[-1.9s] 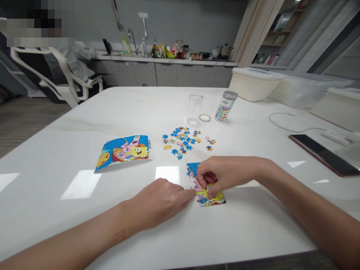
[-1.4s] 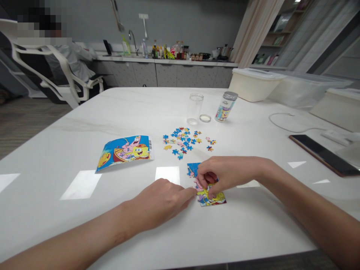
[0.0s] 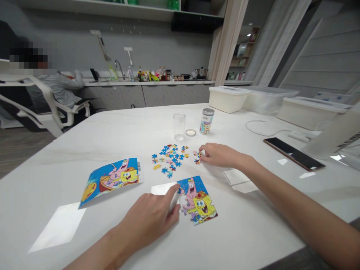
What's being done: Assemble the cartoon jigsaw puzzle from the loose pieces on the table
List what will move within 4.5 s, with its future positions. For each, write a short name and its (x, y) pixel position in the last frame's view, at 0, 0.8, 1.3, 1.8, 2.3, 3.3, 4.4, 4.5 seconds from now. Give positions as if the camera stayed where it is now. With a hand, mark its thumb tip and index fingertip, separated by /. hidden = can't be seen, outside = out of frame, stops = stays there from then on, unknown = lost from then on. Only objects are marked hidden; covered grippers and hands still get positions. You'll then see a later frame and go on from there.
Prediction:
left hand: (175, 205)/(178, 189) (167, 168)/(166, 169) (165, 168)/(162, 170) (149, 166)/(151, 167) (152, 167)/(151, 170) (171, 176)/(168, 168) (158, 169)/(158, 165) (159, 172)/(158, 168)
right hand: (201, 159)/(199, 154) (191, 156)/(192, 156) (188, 161)/(183, 162) (192, 158)/(184, 159) (189, 168)/(181, 165) (195, 165)/(189, 165) (188, 168)/(183, 168) (188, 168)/(184, 169)

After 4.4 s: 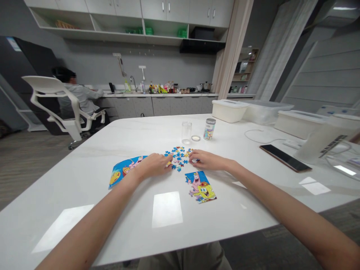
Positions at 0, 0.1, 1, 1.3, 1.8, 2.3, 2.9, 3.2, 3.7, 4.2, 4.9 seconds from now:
left hand: (170, 164)/(170, 162) (171, 166)/(170, 164) (170, 167)/(170, 166) (170, 167)/(170, 165) (171, 167)/(170, 164) (172, 164)/(173, 164) stops

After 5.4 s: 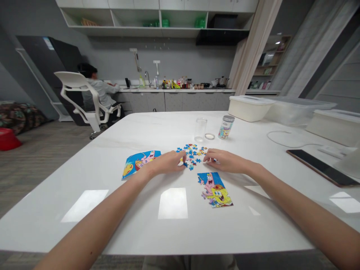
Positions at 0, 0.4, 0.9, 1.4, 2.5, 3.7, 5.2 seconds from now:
dark red and blue jigsaw piece: hidden hidden hidden hidden hidden (201, 162) (214, 158)
left hand: (183, 167)/(185, 162) (184, 165)/(185, 165) (184, 166)/(187, 163) (184, 167)/(186, 163) (183, 166)/(185, 164) (196, 166)/(194, 156) (192, 161)/(186, 163)
right hand: (209, 163)/(205, 164) (208, 161)/(204, 162) (208, 161)/(205, 163) (208, 160)/(204, 162) (211, 162)/(204, 164) (199, 161)/(200, 160) (214, 159)/(213, 159)

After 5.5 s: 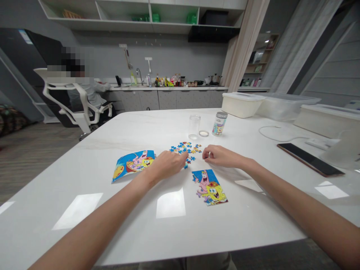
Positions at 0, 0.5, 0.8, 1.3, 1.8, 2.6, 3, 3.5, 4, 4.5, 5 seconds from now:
left hand: (184, 159)/(182, 159) (183, 159)/(183, 158) (181, 163)/(183, 160) (180, 162)/(180, 161) (182, 167)/(180, 164) (182, 166)/(179, 163) (180, 166)/(179, 163) (180, 163)/(179, 163) (179, 165)/(180, 164) (182, 175)/(179, 168) (175, 172)/(181, 170)
right hand: (207, 160)/(204, 160) (204, 161)/(199, 159) (203, 159)/(200, 160) (204, 159)/(199, 160) (204, 161)/(201, 159) (204, 162)/(200, 159) (203, 160)/(200, 159) (204, 158)/(199, 154) (205, 157)/(203, 157) (201, 156)/(200, 157) (203, 158)/(199, 158)

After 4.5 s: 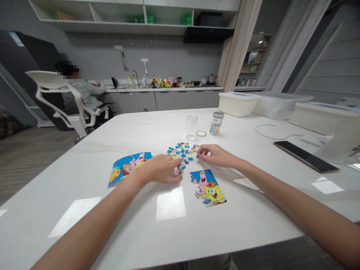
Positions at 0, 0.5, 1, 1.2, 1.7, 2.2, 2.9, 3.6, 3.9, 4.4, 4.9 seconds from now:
pink jigsaw piece: (177, 171) (177, 174) (180, 176) (181, 177) (180, 178) (180, 178) (182, 179) (180, 182) (181, 183) (179, 181) (178, 181)
left hand: (180, 176)/(177, 169) (173, 173)/(179, 172) (174, 174)/(178, 173) (175, 175)/(178, 174) (177, 178)/(180, 176) (178, 178)/(180, 176) (179, 179)/(179, 177) (175, 175)/(180, 177) (180, 185)/(180, 181) (180, 178)/(184, 176) (180, 181)/(178, 176)

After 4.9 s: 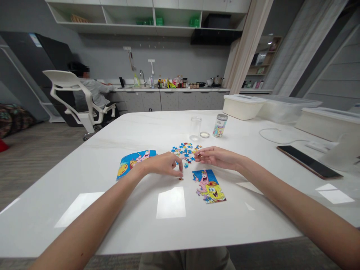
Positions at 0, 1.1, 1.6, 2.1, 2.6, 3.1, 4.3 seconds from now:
left hand: (183, 178)/(181, 174) (182, 177)/(182, 175) (183, 174)/(179, 173) (169, 153)/(169, 151) (173, 156)/(171, 152) (171, 155)/(170, 155) unknown
right hand: (200, 156)/(195, 155) (198, 155)/(194, 152) (200, 153)/(198, 150) (202, 150)/(200, 148) (203, 154)/(203, 156) (201, 154)/(197, 152) (206, 154)/(202, 154)

